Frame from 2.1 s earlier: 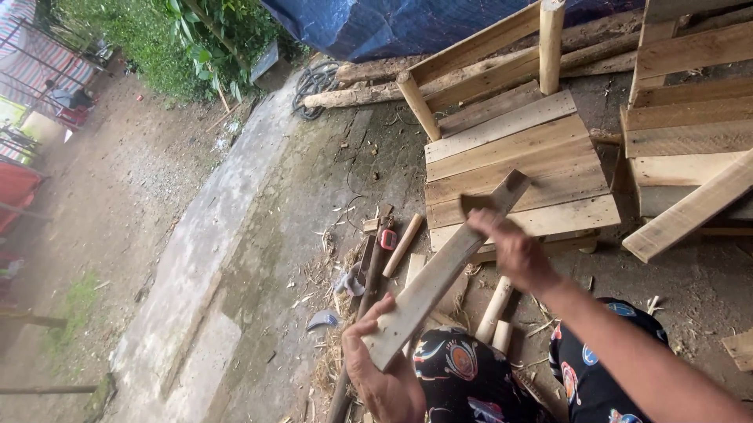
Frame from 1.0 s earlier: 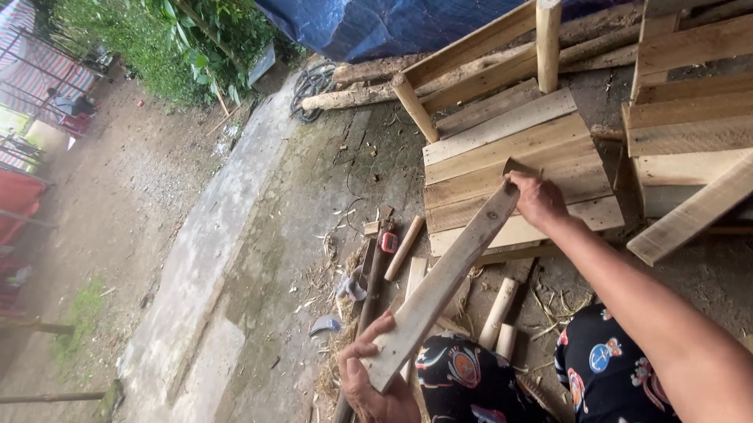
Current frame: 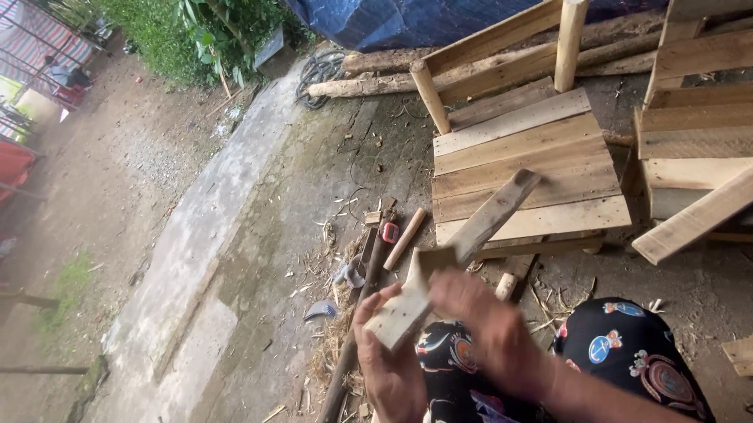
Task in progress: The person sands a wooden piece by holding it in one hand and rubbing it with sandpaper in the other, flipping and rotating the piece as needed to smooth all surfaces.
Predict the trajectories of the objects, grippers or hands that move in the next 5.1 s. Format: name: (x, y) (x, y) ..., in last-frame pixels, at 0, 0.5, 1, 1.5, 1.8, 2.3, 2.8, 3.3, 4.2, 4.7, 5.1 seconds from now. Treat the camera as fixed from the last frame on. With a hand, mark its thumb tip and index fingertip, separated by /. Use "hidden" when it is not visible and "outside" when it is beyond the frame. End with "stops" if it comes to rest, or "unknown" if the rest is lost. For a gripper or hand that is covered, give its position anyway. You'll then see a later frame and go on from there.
short flat wooden slat: (459, 253) (462, 240) (461, 245) (450, 250) (454, 252) (446, 249) (446, 257) (441, 259) stops
curved piece of sandpaper: (437, 262) (443, 260) (418, 289) (460, 224) (518, 172) (523, 165) (480, 213) (503, 185) (437, 246) (458, 231) (440, 259)
left hand: (375, 328)/(382, 302) (374, 325)/(389, 314) (379, 330)/(394, 313) (370, 329)/(381, 314) (374, 321)/(378, 322) (386, 325)/(369, 311) (355, 331)/(351, 333) (336, 333)/(343, 328) (341, 342)/(362, 331) (316, 364)/(372, 327) (330, 348)/(379, 317)
right hand: (471, 304)/(439, 286) (469, 318)/(445, 295) (438, 345)/(420, 324) (478, 258)/(460, 243) (524, 203)/(505, 187) (525, 191)/(514, 173) (505, 240)/(475, 230) (519, 196)/(503, 193) (463, 283)/(429, 270) (485, 274)/(448, 253) (455, 303)/(432, 288)

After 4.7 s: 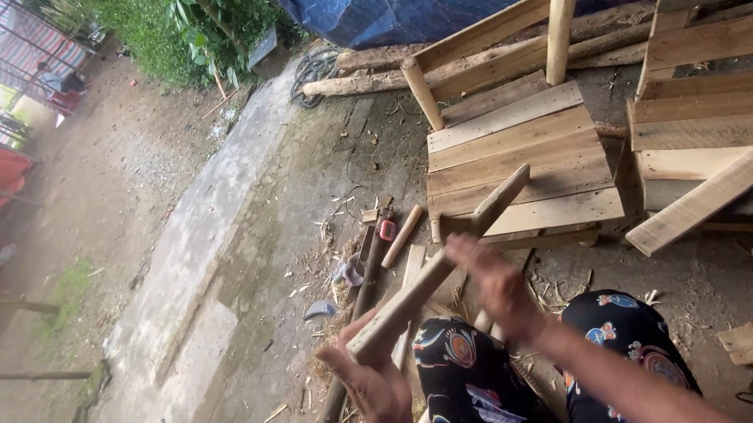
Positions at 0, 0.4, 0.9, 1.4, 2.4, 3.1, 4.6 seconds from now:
short flat wooden slat: (439, 266) (440, 262) (440, 269) (447, 263) (445, 273) (440, 278) (454, 277)
curved piece of sandpaper: (458, 228) (440, 256) (448, 232) (413, 288) (514, 192) (508, 214) (427, 278)
left hand: (318, 362)/(373, 325) (332, 346)/(380, 315) (349, 339)/(383, 308) (379, 336)/(389, 306) (381, 354)/(376, 323) (372, 353)/(371, 328) (352, 357)/(368, 308)
right hand: (485, 271)/(447, 250) (455, 300)/(432, 286) (461, 277)/(442, 255) (442, 325)/(423, 314) (532, 213)/(510, 203) (528, 233)/(505, 224) (453, 320)/(424, 302)

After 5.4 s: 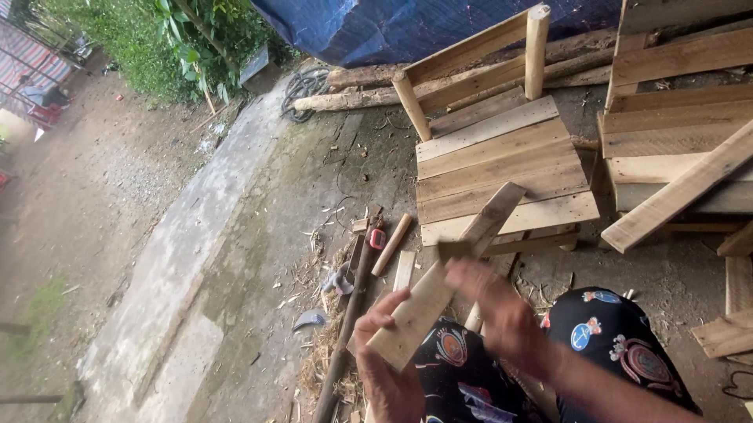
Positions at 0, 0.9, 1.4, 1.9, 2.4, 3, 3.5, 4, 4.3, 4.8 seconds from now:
short flat wooden slat: (440, 282) (440, 260) (456, 232) (440, 242) (414, 257) (417, 257) (421, 259) (429, 259) (433, 266) (435, 275)
curved piece of sandpaper: (454, 251) (449, 243) (453, 224) (500, 178) (494, 167) (511, 162) (515, 165) (498, 188) (511, 179) (502, 182)
left hand: (366, 347)/(391, 328) (374, 313)/(392, 305) (383, 291)/(416, 282) (351, 299)/(379, 298) (317, 319)/(345, 316) (312, 321)/(339, 317) (328, 324)/(340, 319) (353, 328)/(358, 320) (369, 336)/(372, 323) (381, 353)/(385, 343)
right hand: (480, 295)/(452, 275) (462, 288)/(448, 271) (469, 277)/(451, 254) (509, 217)/(489, 190) (503, 187)/(488, 180) (513, 180)/(497, 175) (521, 184)/(508, 180) (518, 196)/(511, 185) stops

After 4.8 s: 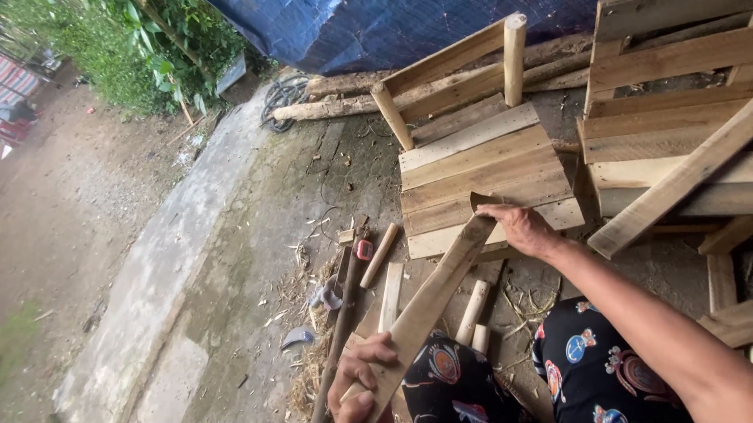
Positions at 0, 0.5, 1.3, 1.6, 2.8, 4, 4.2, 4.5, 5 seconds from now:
short flat wooden slat: (424, 310) (430, 313) (429, 305) (431, 315) (448, 316) (456, 318) (457, 322) (461, 319) (466, 317)
curved piece of sandpaper: (486, 202) (446, 264) (502, 198) (485, 201) (443, 290) (483, 234) (512, 197) (479, 268) (528, 193)
left hand: (371, 400)/(374, 387) (392, 401)/(380, 367) (377, 400)/(356, 336) (374, 415)/(356, 341) (408, 412)/(378, 366) (422, 419)/(389, 366) (428, 419)/(396, 368) outside/(406, 370) outside/(416, 371)
right hand: (503, 213)/(498, 202) (468, 298)/(442, 290) (511, 219)/(492, 209) (496, 219)/(479, 213) (490, 311)/(446, 308) (501, 256)/(473, 252) (524, 216)/(504, 213) (518, 297)/(474, 286) (530, 207)/(523, 207)

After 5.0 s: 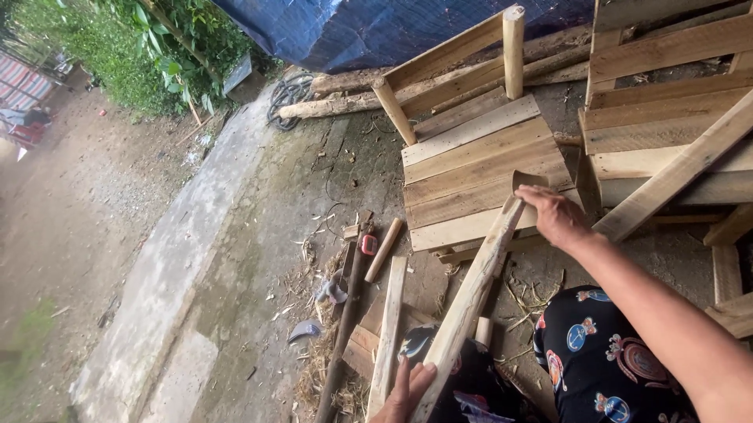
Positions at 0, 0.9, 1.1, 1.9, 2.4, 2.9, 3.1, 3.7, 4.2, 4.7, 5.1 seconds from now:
short flat wooden slat: (466, 305) (453, 309) (462, 311) (510, 278) (498, 214) (375, 323) (372, 331) (399, 217) (417, 240) (413, 251) (415, 254)
curved piece of sandpaper: (529, 182) (499, 206) (518, 188) (513, 224) (476, 216) (447, 308) (492, 239) (575, 203) (469, 206) (442, 200) (395, 247)
left hand: (442, 416)/(416, 359) (424, 418)/(382, 354) (433, 396)/(429, 361) (510, 410)/(472, 347) (497, 341)/(436, 288) (273, 326)/(297, 323) (217, 359)/(254, 350) (281, 241)/(290, 237) (308, 263)/(327, 254) (323, 312)/(336, 306) (325, 315)/(341, 310)
right hand: (531, 197)/(524, 197) (510, 225)/(490, 220) (528, 211)/(512, 198) (542, 236)/(526, 219) (512, 245)/(498, 233) (461, 317)/(440, 307) (524, 242)/(493, 246) (600, 218)/(586, 214) (497, 231)/(478, 222) (468, 244)/(443, 218) (432, 286)/(405, 278)

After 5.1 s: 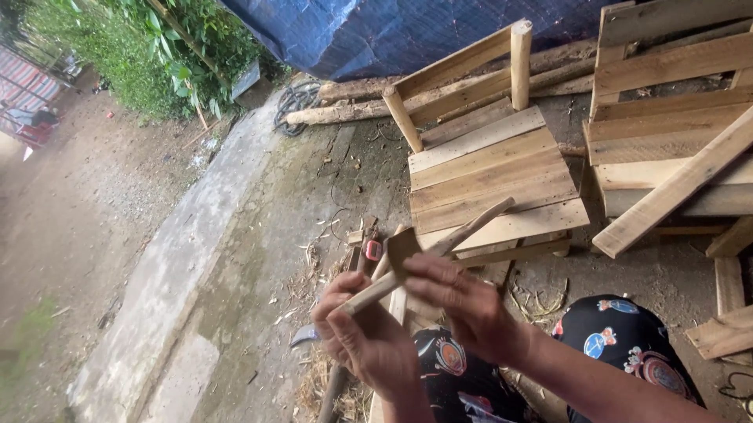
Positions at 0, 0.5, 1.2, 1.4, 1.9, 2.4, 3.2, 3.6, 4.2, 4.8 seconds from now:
short flat wooden slat: (424, 256) (415, 262) (406, 266) (411, 265) (409, 262) (406, 277) (406, 277) (403, 281) (400, 281) (408, 271)
curved piece of sandpaper: (402, 250) (441, 229) (493, 197) (457, 216) (479, 203) (493, 194) (492, 189) (423, 236) (450, 227) (394, 277)
left hand: (336, 313)/(351, 308) (314, 319)/(326, 314) (305, 327)/(320, 318) (303, 333)/(316, 326) (299, 332)/(312, 320) (324, 345)/(333, 326) (321, 345)/(337, 329) (322, 346)/(330, 324) (316, 345)/(308, 312) (324, 342)/(308, 308)
right hand: (437, 289)/(413, 281) (468, 247)/(449, 237) (505, 216)/(488, 207) (490, 242)/(460, 228) (503, 220)/(475, 213) (497, 210)/(485, 204) (497, 203)/(485, 197) (447, 272)/(423, 254) (464, 262)/(446, 238) (399, 318)/(390, 304)

